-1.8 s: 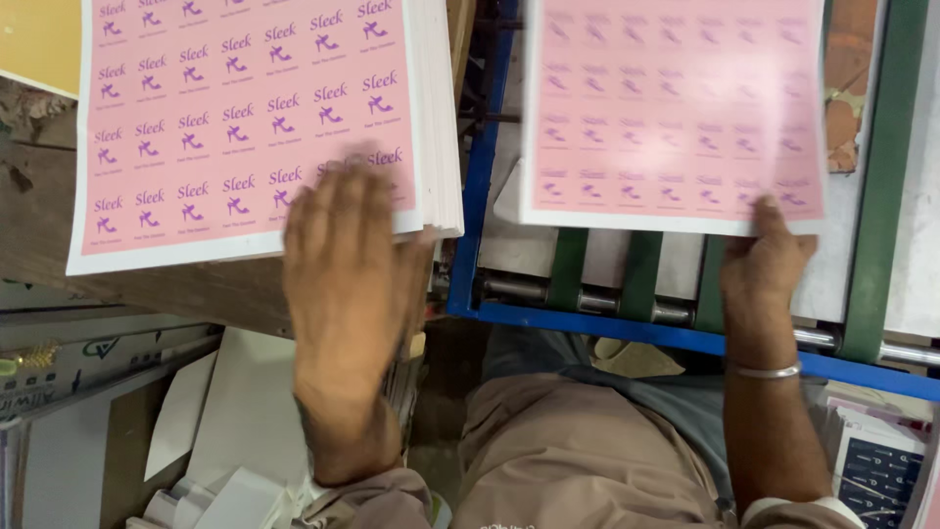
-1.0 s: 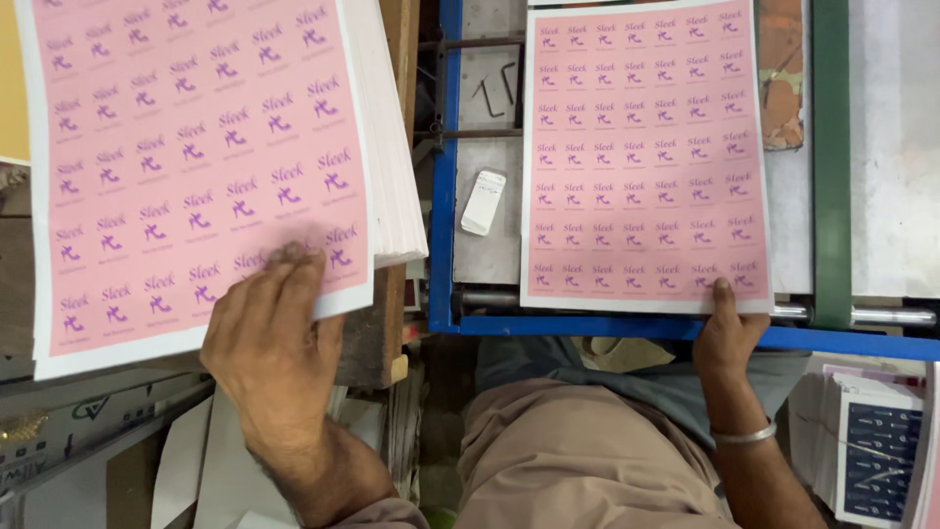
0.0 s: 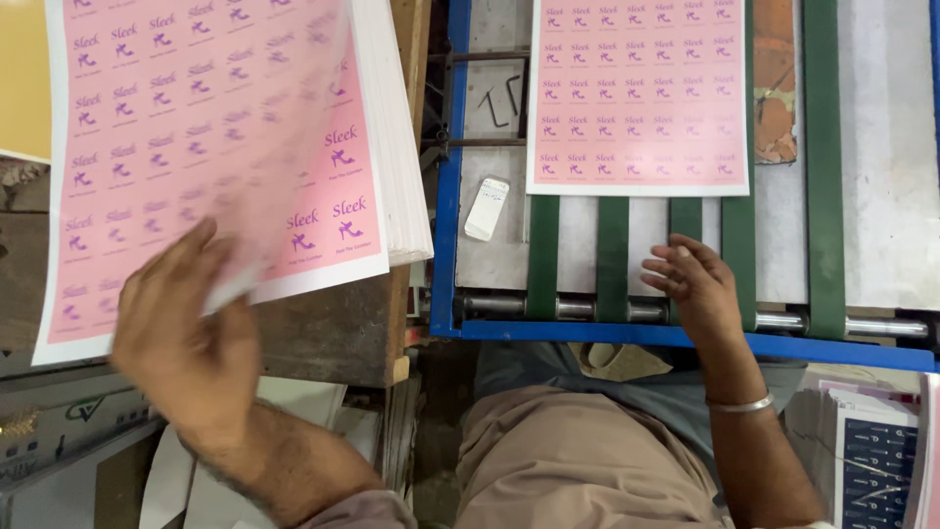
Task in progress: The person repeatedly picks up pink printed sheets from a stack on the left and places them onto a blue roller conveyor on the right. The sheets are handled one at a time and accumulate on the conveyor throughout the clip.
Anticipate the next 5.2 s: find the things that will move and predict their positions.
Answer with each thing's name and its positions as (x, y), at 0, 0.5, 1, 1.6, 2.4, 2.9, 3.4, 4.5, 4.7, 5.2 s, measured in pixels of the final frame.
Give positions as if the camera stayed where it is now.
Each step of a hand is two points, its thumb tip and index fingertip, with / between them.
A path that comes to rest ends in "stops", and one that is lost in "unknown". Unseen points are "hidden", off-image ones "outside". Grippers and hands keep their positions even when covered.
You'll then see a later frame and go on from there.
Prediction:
pink printed sheet: (184, 147) (363, 171) (661, 99) (645, 162) (640, 65) (640, 65) (640, 65) hidden hidden hidden
pink printed sheet: (335, 198) (335, 198) (211, 139) (211, 149) (216, 141) (269, 162) (477, 153) (651, 114) (643, 95) (643, 68)
pink printed sheet: hidden hidden hidden hidden hidden (72, 192) (72, 192) (230, 136) (229, 145) (196, 152)
left hand: (239, 275)/(230, 233) (547, 348)/(503, 276) (341, 275)/(333, 232) (337, 292)/(330, 256) (359, 305)/(329, 243) (387, 268)/(399, 219) (436, 357)/(413, 304) (343, 270)/(335, 245) (342, 275)/(335, 247) (259, 281)/(267, 243)
right hand: (679, 250)/(672, 236) (582, 228)/(569, 195) (744, 218)/(768, 199) (715, 293)/(721, 284) (719, 235)/(712, 227) (617, 261)/(590, 224) (676, 209)/(671, 188) (748, 234)/(761, 223) (735, 212)/(738, 208) (703, 232)/(697, 222)

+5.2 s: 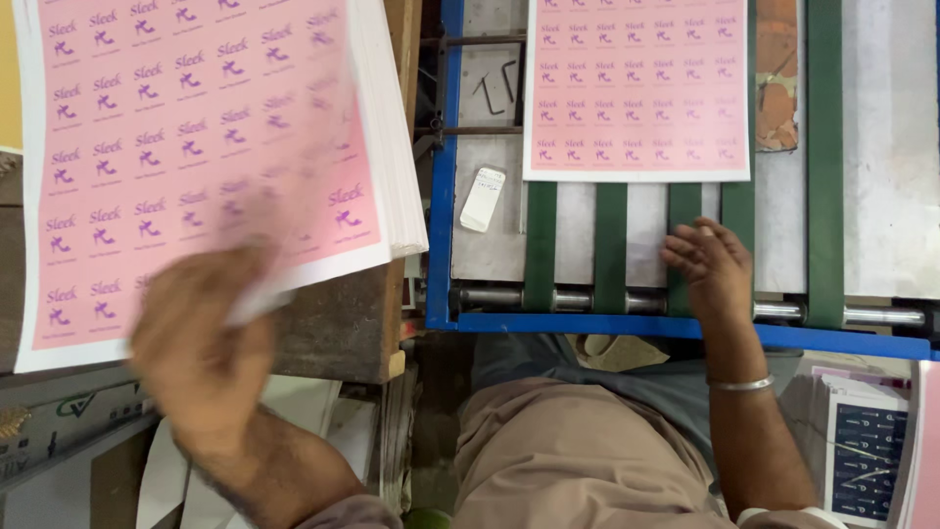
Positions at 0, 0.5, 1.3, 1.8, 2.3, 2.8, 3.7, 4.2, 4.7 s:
pink printed sheet: (184, 154) (376, 185) (653, 163) (644, 120) (641, 70) (641, 70) (641, 70) hidden hidden
pink printed sheet: (345, 206) (345, 206) (209, 142) (209, 153) (208, 149) (261, 161) (664, 145) (641, 152) (637, 89)
pink printed sheet: hidden hidden hidden hidden hidden (66, 196) (203, 146) (198, 146) (190, 133)
left hand: (253, 287)/(261, 248) (573, 361)/(547, 291) (345, 271)/(337, 237) (333, 282)/(326, 251) (341, 290)/(313, 243) (371, 285)/(366, 231) (333, 275)/(331, 244) (329, 277)/(315, 241) (298, 293)/(266, 245)
right hand: (704, 227)/(697, 217) (582, 260)/(564, 227) (732, 287)/(747, 276) (723, 243)/(737, 239) (710, 226)/(704, 218) (607, 276)/(580, 240) (752, 262)/(776, 248) (724, 272)/(744, 250) (710, 222)/(704, 213)

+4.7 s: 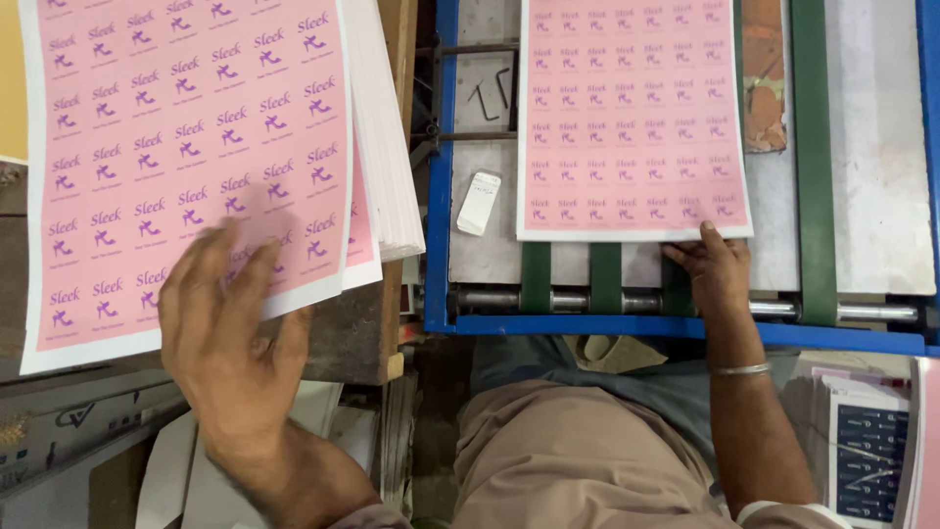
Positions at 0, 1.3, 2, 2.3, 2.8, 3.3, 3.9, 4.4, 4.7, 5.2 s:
pink printed sheet: (632, 96) hidden (586, 10) hidden hidden hidden hidden hidden hidden hidden
pink printed sheet: (188, 147) (644, 102) (645, 162) (640, 121) (631, 75) (631, 75) (631, 75) (631, 75) (631, 75) hidden
pink printed sheet: (363, 235) (193, 162) (215, 151) (213, 152) (188, 150) (344, 171) (660, 144) (632, 191) (637, 153) (630, 84)
pink printed sheet: hidden hidden hidden hidden hidden (78, 196) (180, 156) (208, 139) (214, 145) (209, 148)
left hand: (295, 303)/(264, 256) (331, 266)/(329, 234) (338, 263)/(330, 232) (351, 262)/(328, 230) (278, 279)/(287, 224) (535, 322)/(520, 255) (341, 223)/(318, 191) (356, 258)/(332, 229) (344, 252)/(332, 232) (346, 259)/(325, 234)
right hand: (707, 226)/(701, 217) (744, 212)/(763, 206) (722, 292)/(724, 283) (717, 237)/(723, 233) (700, 238)/(693, 228) (581, 242)/(564, 201) (768, 249)/(791, 236) (721, 316)/(725, 304) (717, 268)/(724, 260) (710, 239)/(700, 237)

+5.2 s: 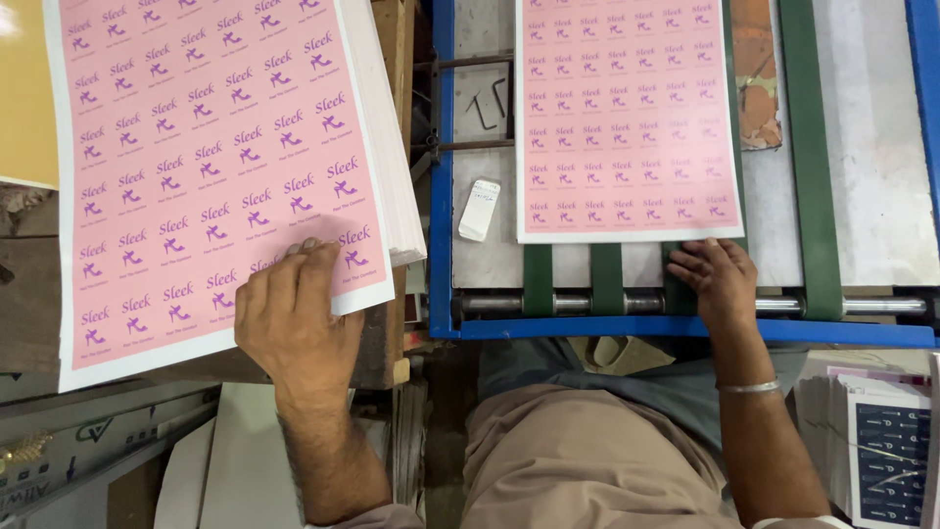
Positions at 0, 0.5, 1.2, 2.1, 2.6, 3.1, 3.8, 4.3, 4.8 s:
pink printed sheet: (217, 162) (180, 164) (579, 125) (632, 151) (618, 90) (618, 90) (618, 90) (618, 90) hidden
pink printed sheet: hidden (333, 192) (333, 192) (219, 158) (224, 156) (102, 187) (584, 110) (633, 170) (637, 122)
pink printed sheet: hidden hidden hidden hidden hidden (256, 192) (256, 192) (215, 156) (226, 155)
left hand: (351, 266)/(330, 243) (264, 285)/(247, 231) (383, 278)/(330, 227) (315, 285)/(317, 257) (332, 304)/(319, 257) (144, 257)/(151, 242) (349, 281)/(332, 238) (340, 267)/(326, 223) (333, 278)/(331, 234)
right hand: (712, 239)/(702, 237) (644, 248)/(628, 233) (700, 211)/(709, 196) (720, 265)/(722, 259) (706, 249)/(702, 239) (657, 250)/(644, 232) (704, 191)/(725, 156) (724, 295)/(734, 279) (709, 239)/(727, 231)

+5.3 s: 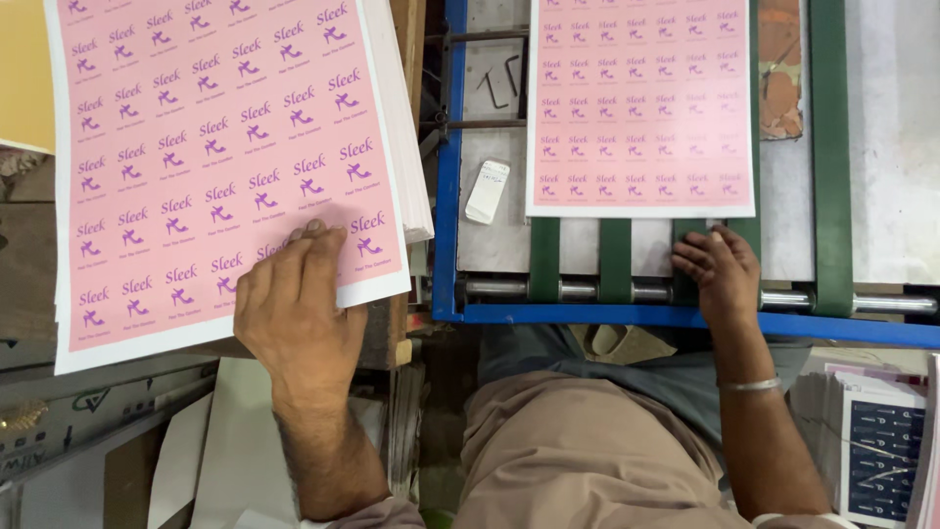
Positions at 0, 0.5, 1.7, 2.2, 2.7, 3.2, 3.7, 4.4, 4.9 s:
pink printed sheet: (223, 147) (257, 182) (642, 174) (640, 105) (641, 63) (641, 63) (641, 63) (641, 63) hidden
pink printed sheet: hidden (79, 201) (218, 140) (223, 141) (226, 139) (350, 179) (654, 111) (648, 162) (646, 100)
pink printed sheet: hidden hidden hidden hidden hidden (92, 190) (190, 152) (222, 129) (216, 129)
left hand: (346, 265)/(335, 229) (379, 309)/(354, 248) (334, 248)/(322, 216) (339, 250)/(327, 224) (321, 269)/(312, 225) (551, 348)/(523, 270) (346, 243)/(326, 210) (345, 251)/(338, 231) (341, 255)/(336, 237)
right hand: (715, 233)/(712, 224) (617, 265)/(592, 238) (724, 306)/(731, 291) (715, 228)/(720, 218) (703, 254)/(700, 241) (565, 253)/(547, 219) (752, 215)/(774, 193) (720, 291)/(726, 280) (717, 222)/(717, 211)

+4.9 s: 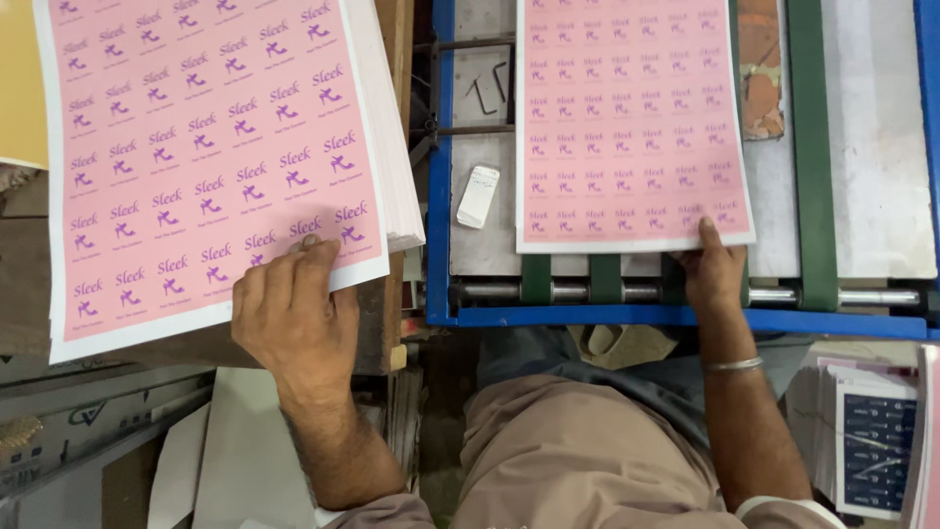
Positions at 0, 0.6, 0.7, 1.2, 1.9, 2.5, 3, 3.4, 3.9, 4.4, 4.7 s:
pink printed sheet: (632, 103) (629, 58) (629, 58) (629, 58) hidden hidden hidden hidden hidden hidden hidden
pink printed sheet: (210, 140) (206, 147) (202, 152) (355, 159) (640, 140) (633, 104) (631, 43) stops
pink printed sheet: hidden hidden hidden (117, 189) (217, 150) (230, 144) (226, 132) (237, 139) (365, 163) (662, 106) (636, 162)
pink printed sheet: hidden hidden hidden hidden hidden hidden hidden hidden (104, 185) (208, 120) (217, 126)
left hand: (336, 261)/(331, 243) (343, 284)/(328, 258) (319, 303)/(314, 266) (563, 337)/(541, 276) (350, 251)/(342, 233) (347, 269)/(342, 252) (362, 298)/(348, 264) (337, 282)/(331, 247) (591, 340)/(567, 275) (358, 258)/(348, 220) (351, 258)/(338, 232)
right hand: (706, 221)/(706, 210) (683, 263)/(674, 249) (668, 253)/(657, 238) (561, 244)/(540, 212) (740, 261)/(761, 247) (714, 223)/(727, 223) (711, 208)/(708, 198) (613, 247)/(592, 223) (576, 251)/(553, 232) (745, 225)/(764, 212) (718, 289)/(723, 281)

